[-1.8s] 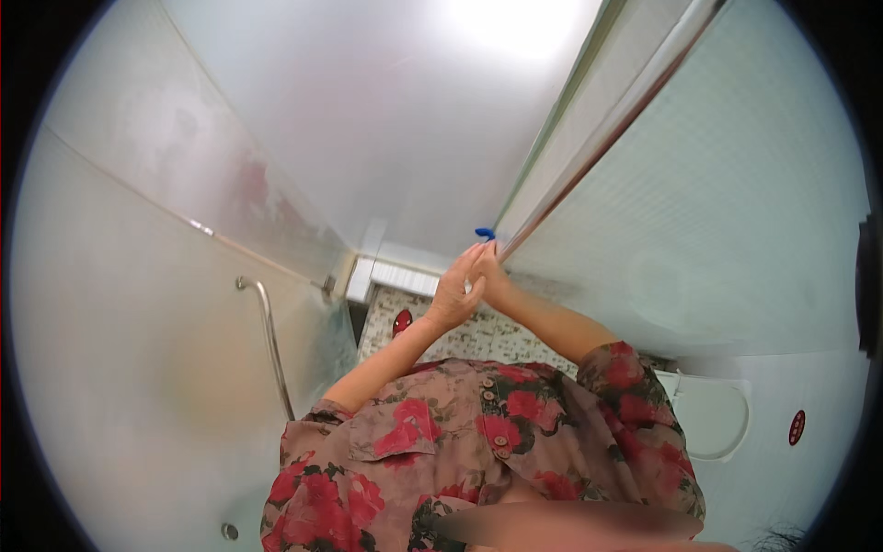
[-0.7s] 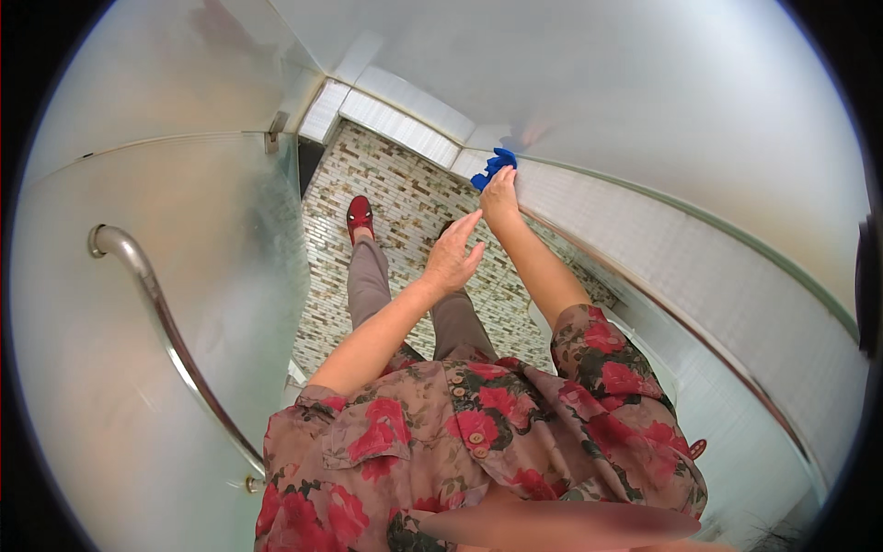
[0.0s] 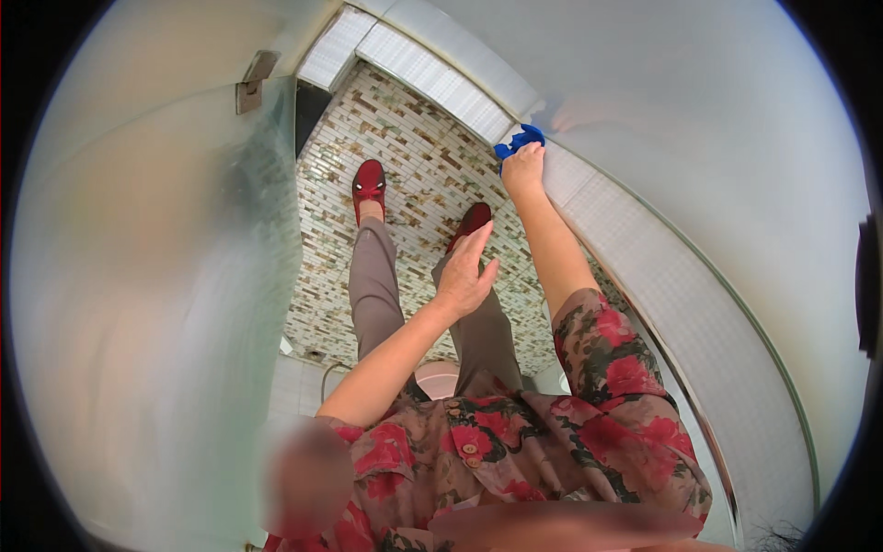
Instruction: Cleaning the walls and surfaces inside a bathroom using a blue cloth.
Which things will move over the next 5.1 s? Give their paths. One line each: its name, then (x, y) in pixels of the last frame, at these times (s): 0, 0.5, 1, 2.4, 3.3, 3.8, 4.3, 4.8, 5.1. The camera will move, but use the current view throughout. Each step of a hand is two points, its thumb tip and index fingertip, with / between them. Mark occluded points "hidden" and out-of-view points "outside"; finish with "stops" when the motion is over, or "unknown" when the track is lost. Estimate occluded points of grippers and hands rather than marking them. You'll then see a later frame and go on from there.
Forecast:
blue cloth: (524, 143) (512, 130) (475, 101) (319, 59) (486, 145) (499, 180) (529, 236) (560, 244) (627, 288)
left hand: (496, 262)/(490, 222) (480, 252)/(471, 223) (444, 207)/(434, 181) (437, 189)/(426, 168) (445, 201)/(435, 180) (436, 257)/(430, 235) (472, 266)/(467, 230) (551, 248)/(549, 247) (631, 309)/(636, 290)

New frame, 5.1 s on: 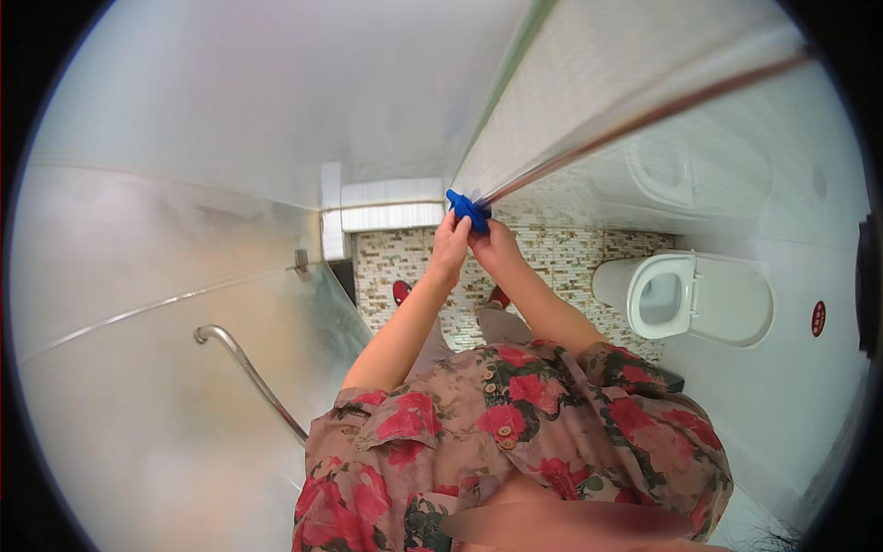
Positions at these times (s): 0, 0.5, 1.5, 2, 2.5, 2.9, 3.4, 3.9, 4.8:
blue cloth: (469, 211) (531, 150) hidden hidden hidden hidden hidden hidden (698, 85)
left hand: (466, 215)/(471, 207) (557, 199)/(511, 113) unknown
right hand: (482, 218)/(471, 210) (587, 204)/(551, 166) unknown

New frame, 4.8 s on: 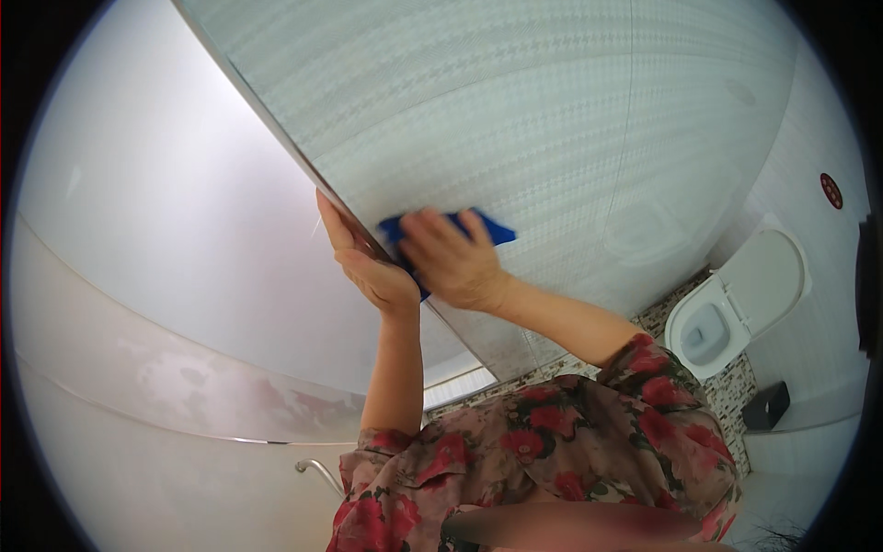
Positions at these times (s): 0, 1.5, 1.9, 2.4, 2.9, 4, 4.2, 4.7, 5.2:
blue cloth: (439, 232) (512, 185) (661, 127) (690, 84) (574, 202) (526, 217) (524, 214) (524, 235) (584, 219)
left hand: (331, 250)/(322, 187) (493, 279)/(440, 211) (514, 250)/(470, 199) (510, 253)/(470, 203) (506, 254)/(468, 204) (517, 257)/(499, 222) (542, 270)/(526, 232) (559, 264)/(536, 224) (605, 240)/(612, 216)
right hand: (428, 260)/(414, 234) (521, 185)/(526, 153) (640, 128)/(670, 102) (675, 92)/(698, 70) (572, 208)/(590, 174) (506, 246)/(503, 225) (510, 247)/(510, 224) (569, 243)/(584, 212) (618, 233)/(624, 211)

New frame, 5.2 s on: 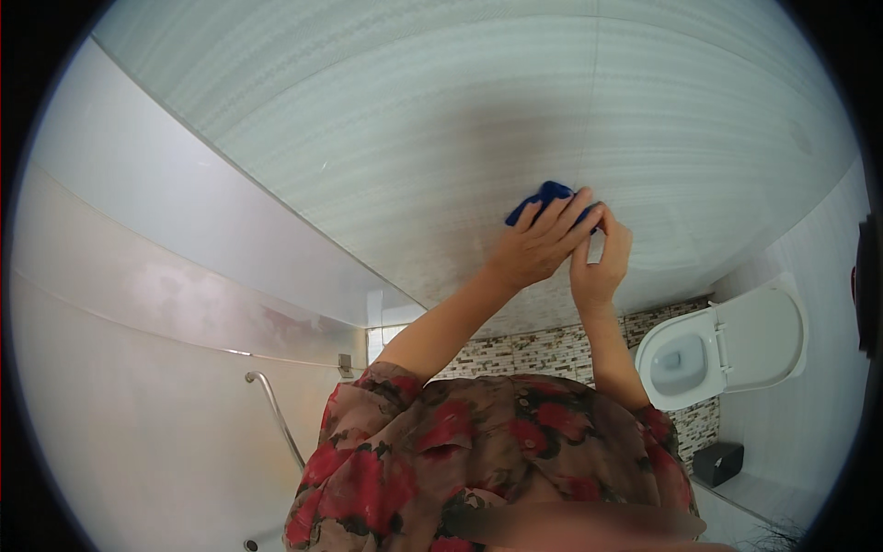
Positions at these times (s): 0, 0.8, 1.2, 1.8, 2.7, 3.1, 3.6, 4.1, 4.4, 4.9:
blue cloth: (552, 204) (384, 232) (428, 261) (430, 218) (528, 236) (634, 227) (705, 171) (719, 71) (700, 143) (570, 239)
left hand: (572, 234)/(586, 210) (412, 240)/(393, 215) (441, 281)/(437, 257) (460, 256)/(434, 227) (497, 207)/(463, 167) (496, 203)/(461, 166) (491, 207)/(452, 170) (486, 204)/(448, 168) (486, 206)/(445, 170) (484, 206)/(439, 168)
right hand: (587, 231)/(599, 209) (410, 249)/(398, 232) (447, 282)/(439, 268) (436, 242)/(430, 227) (530, 248)/(524, 238) (634, 231)/(634, 214) (678, 183)/(707, 163) (717, 103)/(729, 65) (694, 171)/(689, 139) (573, 257)/(568, 253)

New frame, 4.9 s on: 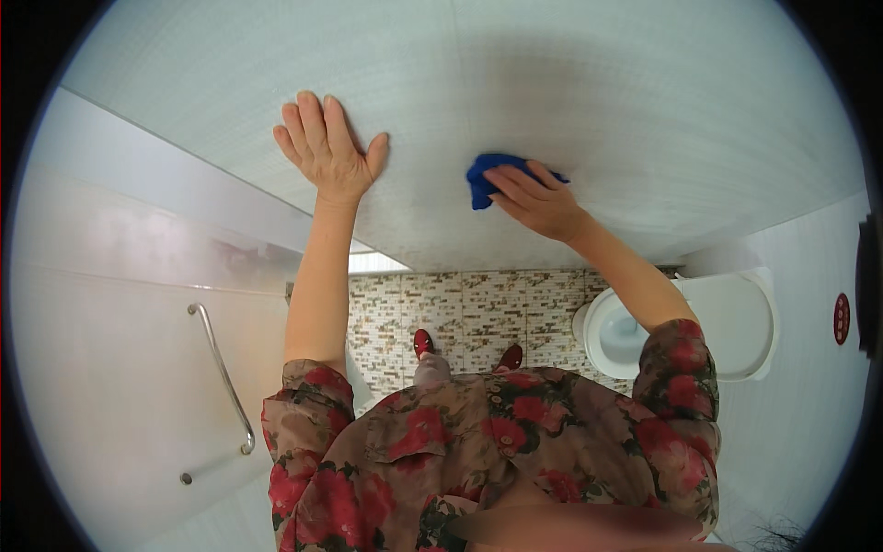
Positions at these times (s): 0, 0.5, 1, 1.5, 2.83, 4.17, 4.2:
blue cloth: (502, 177) (467, 197) (343, 214) (365, 227) (373, 188) (509, 216) (523, 218)
left hand: (384, 133)/(330, 94) (387, 150)/(334, 96) (274, 189)/(237, 173) (280, 199)/(274, 170) (354, 227)/(309, 209) (375, 209)/(336, 195) (376, 209)/(337, 196)
right hand: (504, 198)/(498, 192) (468, 224)/(457, 211) (357, 230)/(336, 219) (377, 242)/(361, 234) (364, 206)/(348, 205) (482, 221)/(480, 212) (502, 223)/(502, 213)

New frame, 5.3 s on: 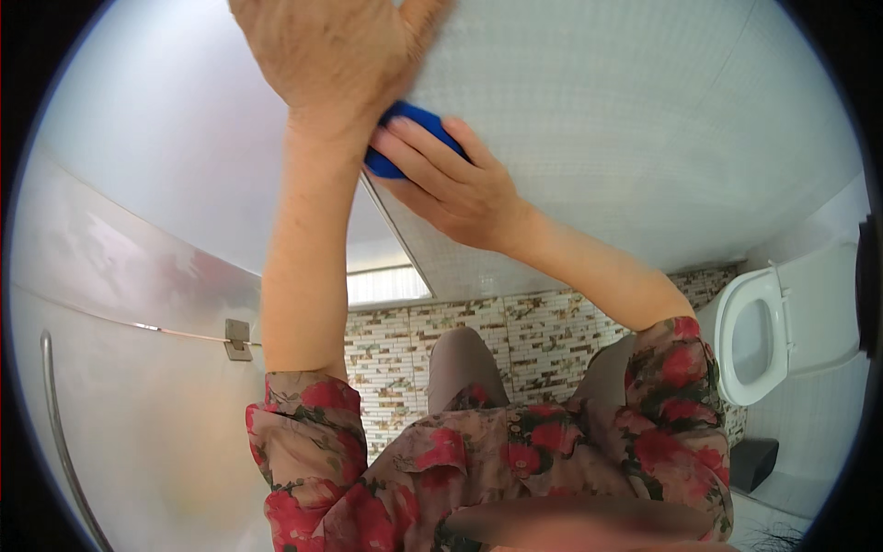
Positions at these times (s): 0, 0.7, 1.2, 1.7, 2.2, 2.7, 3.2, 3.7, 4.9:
blue cloth: (414, 141) (657, 186) (561, 99) (663, 215) (508, 246) (437, 251) (534, 260) (498, 255) (443, 296)
right hand: (408, 203)/(381, 181) (633, 205)/(650, 186) (569, 128)/(581, 88) (643, 209)/(690, 206) (505, 272)/(494, 250) (424, 272)/(405, 254) (537, 283)/(523, 267) (497, 274)/(502, 255) (467, 281)/(454, 272)

